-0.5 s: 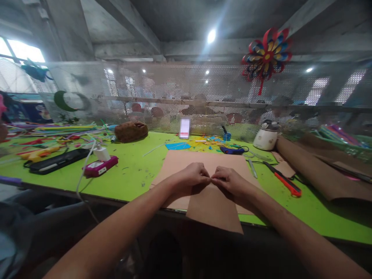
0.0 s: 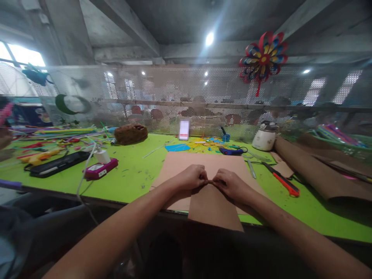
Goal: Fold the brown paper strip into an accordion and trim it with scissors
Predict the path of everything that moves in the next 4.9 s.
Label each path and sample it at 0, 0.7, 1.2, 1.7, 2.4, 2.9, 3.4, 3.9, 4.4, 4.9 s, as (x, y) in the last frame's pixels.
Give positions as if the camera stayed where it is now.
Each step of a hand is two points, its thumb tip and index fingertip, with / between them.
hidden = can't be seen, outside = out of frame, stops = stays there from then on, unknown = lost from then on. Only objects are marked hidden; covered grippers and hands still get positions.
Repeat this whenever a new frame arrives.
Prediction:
brown paper strip: (213, 205) (214, 201) (214, 204) (212, 205) (212, 203) (213, 202) (213, 199) (216, 199) (215, 199) (219, 195)
left hand: (207, 182)/(207, 184) (199, 185)/(206, 188) (200, 185)/(205, 187) (198, 185)/(198, 188) (215, 177)/(208, 184) (215, 181)/(210, 185) (214, 177)/(209, 182) (214, 176)/(215, 179) (215, 176)/(215, 179) (213, 175)/(203, 179)
right hand: (215, 182)/(214, 185) (226, 185)/(225, 189) (227, 190)/(227, 192) (229, 196)/(226, 194) (228, 189)/(223, 189) (224, 173)/(224, 177) (218, 175)/(228, 183) (218, 175)/(220, 181) (217, 178)/(220, 183) (221, 172)/(229, 177)

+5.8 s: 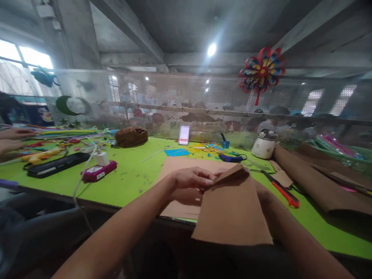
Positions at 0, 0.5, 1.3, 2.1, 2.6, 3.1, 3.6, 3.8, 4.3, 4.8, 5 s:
brown paper strip: (231, 208) (208, 191) (218, 210) (221, 203) (217, 205) (217, 208) (213, 208) (209, 208) (208, 207) (208, 206) (212, 206)
right hand: (228, 185)/(218, 177) (223, 183)/(218, 183) (212, 188)/(214, 190) (219, 189)/(219, 193) (228, 192)/(226, 192) (231, 195)/(232, 197) (231, 192)/(220, 189) (221, 192)/(218, 191) (216, 189)/(212, 187) (215, 188)/(212, 187) (222, 187)/(219, 191)

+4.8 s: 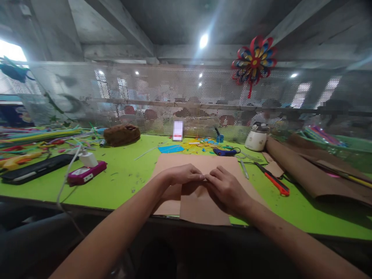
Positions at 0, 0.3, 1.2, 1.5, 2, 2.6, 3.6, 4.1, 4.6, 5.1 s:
brown paper strip: (202, 202) (206, 202) (209, 209) (212, 206) (208, 203) (204, 196) (206, 202) (206, 203) (204, 197) (205, 198)
left hand: (206, 178)/(199, 185) (207, 178)/(201, 186) (210, 184)/(209, 188) (205, 183)/(204, 188) (202, 182)/(198, 186) (197, 172)/(192, 175) (199, 161)/(202, 167) (204, 185)/(205, 186) (200, 186)/(202, 186) (189, 184)/(196, 185)
right hand: (209, 183)/(206, 183) (216, 182)/(213, 186) (213, 186)/(212, 191) (217, 184)/(218, 189) (219, 185)/(223, 188) (224, 174)/(226, 183) (215, 179)/(211, 183) (208, 186)/(208, 188) (208, 184)/(209, 189) (218, 188)/(218, 189)

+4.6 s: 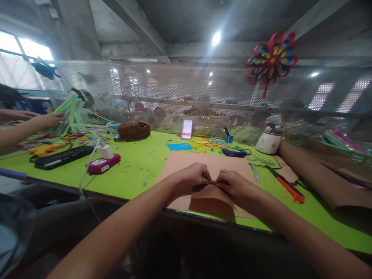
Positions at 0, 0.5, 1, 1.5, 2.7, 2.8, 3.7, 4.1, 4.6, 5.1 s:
left hand: (208, 184)/(210, 184) (197, 181)/(205, 183) (212, 182)/(209, 183) (207, 180)/(206, 184) (203, 173)/(207, 176) (212, 169)/(210, 176) (219, 180)/(210, 186) (216, 176)/(212, 181) (218, 177)/(207, 182) (216, 178)/(210, 183)
right hand: (217, 183)/(218, 188) (226, 187)/(226, 189) (213, 183)/(217, 185) (225, 187)/(223, 187) (229, 191)/(227, 195) (229, 191)/(226, 194) (234, 181)/(227, 169) (219, 177)/(222, 182) (223, 176)/(230, 183) (222, 181)/(222, 186)

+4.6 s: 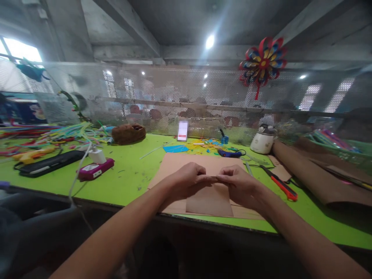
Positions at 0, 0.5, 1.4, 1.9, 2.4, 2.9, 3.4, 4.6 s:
brown paper strip: (210, 196) (213, 198) (212, 192) (219, 191) (206, 175) (213, 204) stops
left hand: (213, 179)/(203, 184) (212, 180)/(206, 185) (202, 174)/(197, 178) (208, 177)/(204, 180) unknown
right hand: (218, 178)/(226, 184) (217, 183)/(218, 188) (224, 175)/(232, 186) (222, 185)/(212, 176) (220, 174)/(215, 173) (214, 187)/(216, 190) (213, 186)/(214, 190) (230, 192)/(226, 192)

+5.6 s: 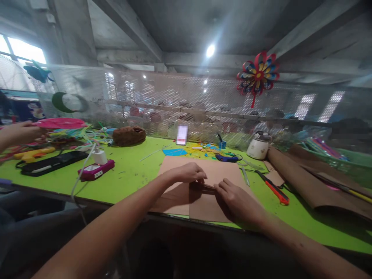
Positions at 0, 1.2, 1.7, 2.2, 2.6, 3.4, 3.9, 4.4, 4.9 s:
brown paper strip: (208, 202) (208, 204) (208, 204) (209, 203) (211, 201) (213, 191) (224, 184) (211, 203) (213, 203)
left hand: (204, 180)/(205, 185) (208, 189)/(207, 190) (210, 190)/(208, 190) (211, 189)/(210, 189) (204, 187)/(199, 189) (204, 175)/(199, 179) (214, 188)/(217, 194) (206, 179)/(204, 183) (207, 190)/(205, 192)
right hand: (222, 198)/(214, 192) (213, 187)/(221, 193) (212, 193)/(213, 197) (215, 189)/(214, 193) (218, 188)/(219, 193) (226, 171)/(219, 172) (223, 188)/(217, 186) (209, 190)/(213, 194) (207, 191)/(206, 191)

